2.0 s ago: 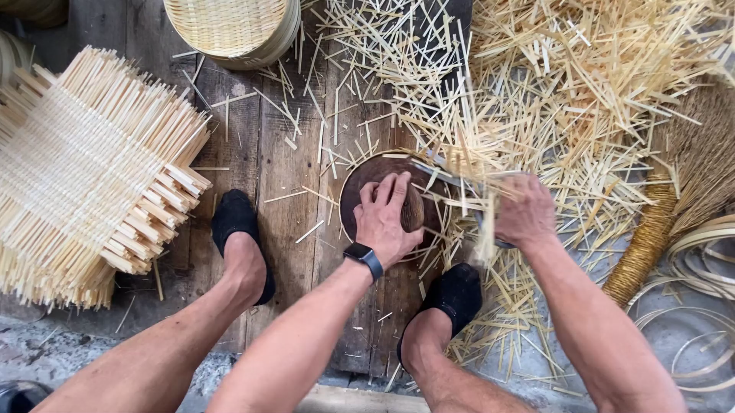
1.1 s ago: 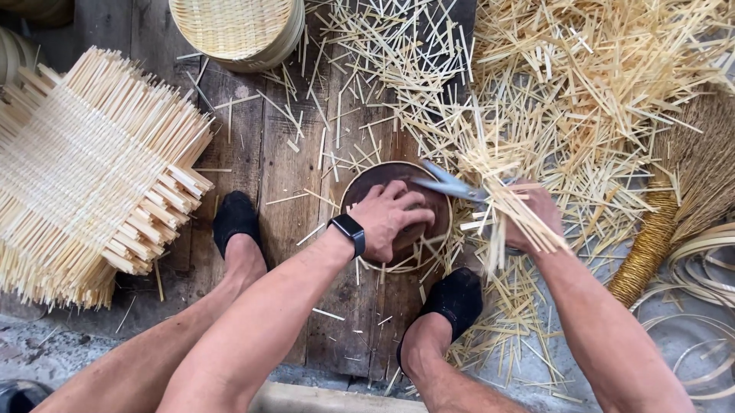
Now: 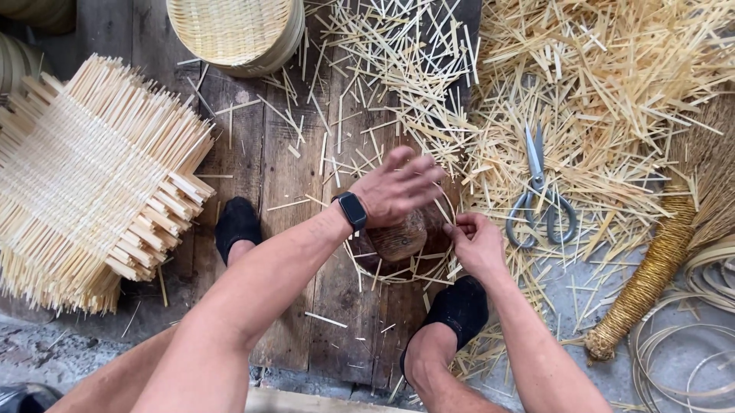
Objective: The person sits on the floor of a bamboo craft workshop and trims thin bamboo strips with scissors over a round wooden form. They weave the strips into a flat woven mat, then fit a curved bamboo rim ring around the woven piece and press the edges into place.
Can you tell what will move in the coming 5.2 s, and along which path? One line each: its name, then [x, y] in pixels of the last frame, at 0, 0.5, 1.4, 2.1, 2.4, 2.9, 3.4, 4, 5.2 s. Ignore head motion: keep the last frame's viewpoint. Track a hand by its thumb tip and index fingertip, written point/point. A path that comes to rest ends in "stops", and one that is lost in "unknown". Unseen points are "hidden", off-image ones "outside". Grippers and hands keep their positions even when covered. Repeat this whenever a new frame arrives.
round dark wooden form: [400, 231] [400, 231] [400, 231] [404, 221] [407, 221] [408, 209] [445, 219] [547, 254] [524, 247]
round woven bamboo tray: [400, 231] [400, 231] [400, 231] [404, 224] [407, 224] [407, 212] [441, 193] [381, 201] outside
left hand: [408, 189]/[443, 186] [422, 179]/[423, 177] [385, 229]/[404, 219] [352, 226]/[350, 221] [354, 231]/[350, 224] [379, 249]/[382, 244] [409, 208]/[409, 185] [378, 177]/[355, 159] [244, 74]/[257, 55]
right hand: [447, 226]/[456, 221] [446, 230]/[450, 227] [449, 246]/[452, 244] [451, 253]/[451, 249] [456, 252]/[456, 250] [442, 254]/[447, 251] [417, 247]/[464, 210] [566, 278]/[579, 248] [550, 263]/[571, 235]

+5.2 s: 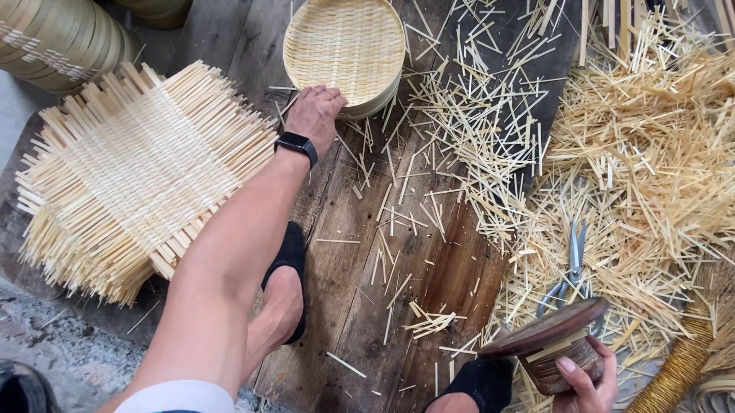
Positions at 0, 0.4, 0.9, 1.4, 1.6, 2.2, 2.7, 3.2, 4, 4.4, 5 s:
round dark wooden form: [550, 341] [467, 292] [443, 277] [443, 277] [443, 277] [455, 256] [448, 257] hidden hidden hidden hidden
round woven bamboo tray: [345, 48] [348, 44] [348, 44] [368, 49] [366, 52] [368, 39] stops
woven bamboo mat: [147, 170] [147, 170] [147, 170] [147, 170] [147, 170] [147, 170] [157, 163] [443, 255] [450, 256] [451, 242] [455, 241]
left hand: [327, 110]/[344, 97] [430, 247]/[439, 259] [301, 88]/[291, 83] [320, 68]/[306, 69] [318, 72]/[309, 71] [237, 209]/[247, 175] [230, 172]/[233, 170] [429, 328]/[450, 313] [408, 271]/[395, 232] [419, 313]/[460, 282] [429, 316]/[465, 279]
right hand: [569, 362]/[587, 338] [553, 306]/[502, 278] [546, 214]/[547, 188] [428, 64]/[430, 35] [431, 66]/[438, 38] [507, 262]/[504, 260] [499, 267]/[496, 257] [552, 298]/[529, 283] [468, 293]/[497, 281] [543, 291]/[551, 288] outside

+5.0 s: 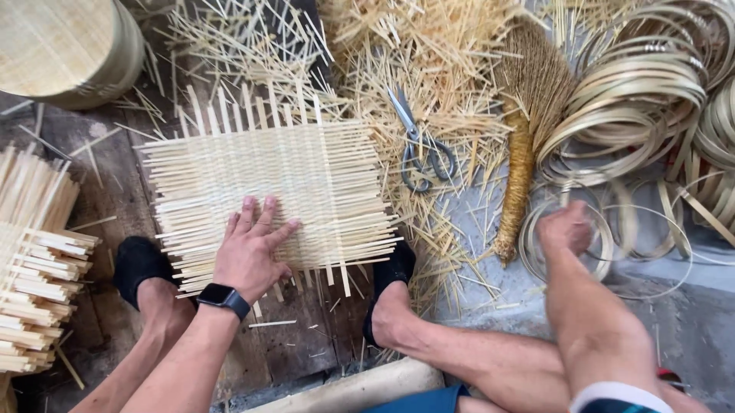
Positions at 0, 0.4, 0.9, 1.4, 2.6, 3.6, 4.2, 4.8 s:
metal scissors: [415, 137] [415, 137] [415, 137] [415, 137] [415, 137] [415, 137] [415, 137] [396, 133]
woven bamboo mat: [270, 193] [270, 207] [270, 207] [270, 207] [270, 207] [263, 205] [278, 224] [258, 198]
bamboo rim ring: hidden hidden [270, 215] [272, 210] [276, 204] [269, 209] [282, 224] [262, 197]
left hand: [291, 269]/[300, 217] [212, 171]/[241, 170] [172, 200]/[203, 208] [210, 218]/[203, 207] [221, 227]/[214, 218] [259, 161]/[267, 155] [267, 173]/[253, 159] [266, 257]/[269, 239]
right hand: [561, 214]/[566, 214] [375, 217]/[357, 221] [334, 166]/[328, 184] [325, 192]/[325, 174] [328, 184]/[335, 177] [260, 203]/[255, 173] [320, 136]/[312, 143] [410, 189]/[412, 177]

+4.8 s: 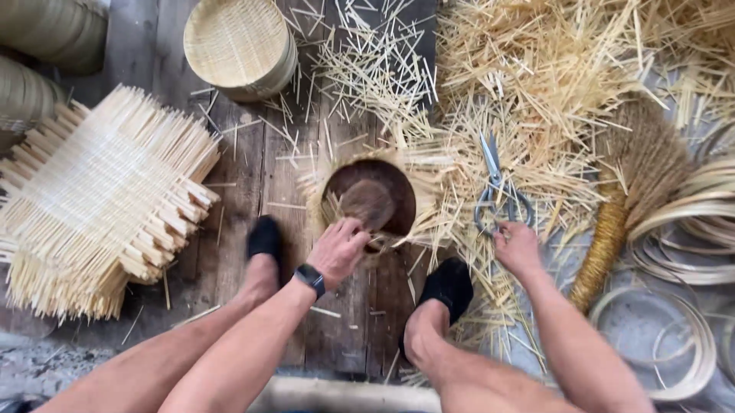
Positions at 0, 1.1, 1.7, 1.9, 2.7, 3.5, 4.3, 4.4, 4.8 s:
metal scissors: [496, 182] [415, 221] [462, 270] [434, 245] [439, 221] [457, 234] [441, 219] [440, 222] [436, 215]
round dark wooden form: [369, 202] [366, 221] [368, 216] [372, 220] [378, 218] stops
woven bamboo mat: [369, 202] [364, 216] [367, 213] [373, 215] [379, 211] stops
left hand: [355, 254]/[364, 239] [378, 246]/[370, 188] [385, 210]/[332, 158] [388, 223]/[340, 164] [387, 245]/[382, 195] [403, 229]/[359, 185] [399, 247]/[390, 201] [395, 252]/[393, 203] [401, 240]/[364, 195]
right hand: [495, 237]/[500, 227] [407, 234]/[416, 250] [448, 284]/[477, 272] [428, 265]/[455, 260] [447, 233]/[465, 230] [451, 254]/[476, 230] [440, 235]/[469, 224] [453, 233]/[467, 233] [448, 230]/[463, 209]

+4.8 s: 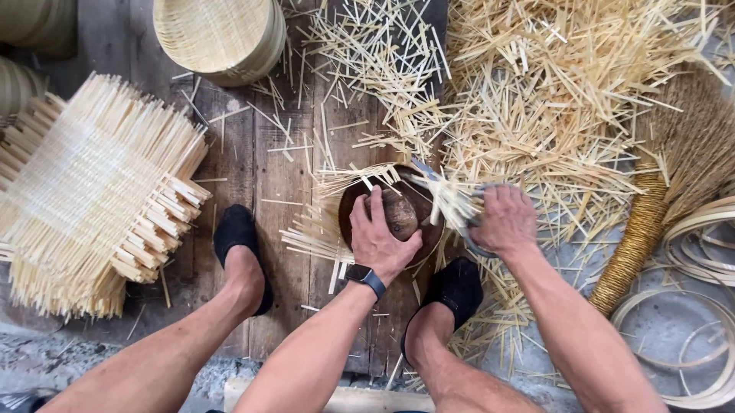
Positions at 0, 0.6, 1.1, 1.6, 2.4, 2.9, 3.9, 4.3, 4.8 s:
metal scissors: [459, 198] [466, 202] [454, 199] [449, 198] [444, 204] [443, 201] [567, 158] stops
round dark wooden form: [392, 216] [386, 221] [387, 229] [384, 225] [387, 230] [382, 231] [383, 231] [395, 243] hidden
woven bamboo mat: [389, 216] [384, 219] [387, 226] [384, 224] [387, 230] [381, 231] [383, 231] [405, 218] [377, 207]
bamboo rim ring: hidden [386, 221] [387, 229] [384, 225] [387, 230] [381, 231] [383, 231] [405, 218] [377, 207]
left hand: [416, 234]/[373, 186] [406, 244]/[379, 185] [388, 263]/[402, 200] [404, 252]/[398, 198] [382, 267]/[416, 223] [390, 269]/[410, 217] [364, 187]/[351, 179] [385, 235]/[383, 215] [349, 263]/[368, 260]
right hand: [473, 216]/[492, 191] [478, 220]/[496, 203] [460, 215]/[486, 197] [466, 214]/[478, 193] [470, 222]/[476, 203] [474, 215]/[476, 205] [495, 208]/[516, 199] [472, 204]/[450, 215] [477, 217]/[486, 202]

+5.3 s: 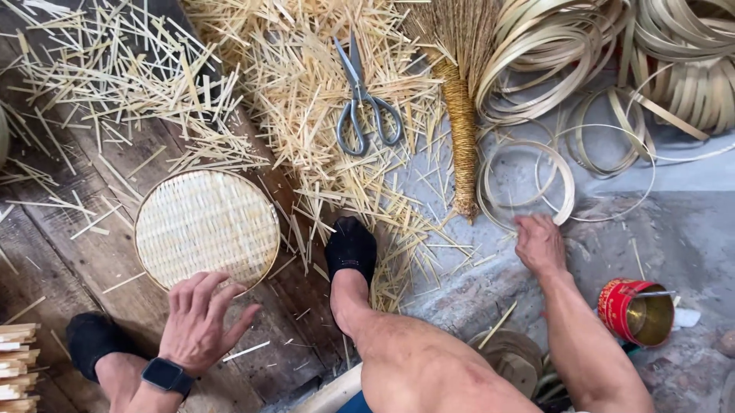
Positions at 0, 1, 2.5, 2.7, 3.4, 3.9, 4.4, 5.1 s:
bamboo rim ring: [527, 186] [348, 250] [257, 189] [254, 208] [236, 210] [233, 205] [240, 195] [241, 202]
left hand: [254, 313]/[236, 285] [59, 236]/[196, 264] [178, 263]/[160, 247] [148, 248]/[142, 242] [158, 283]/[147, 274] [149, 270]/[138, 252] [148, 267]/[136, 251] [159, 270]/[145, 258]
right hand: [520, 230]/[516, 222] [161, 310]/[132, 301] [246, 144]/[251, 141] [244, 172]/[246, 166] [228, 178]/[224, 169] [240, 175]/[238, 165] [232, 177]/[229, 166] [239, 184]/[244, 174]

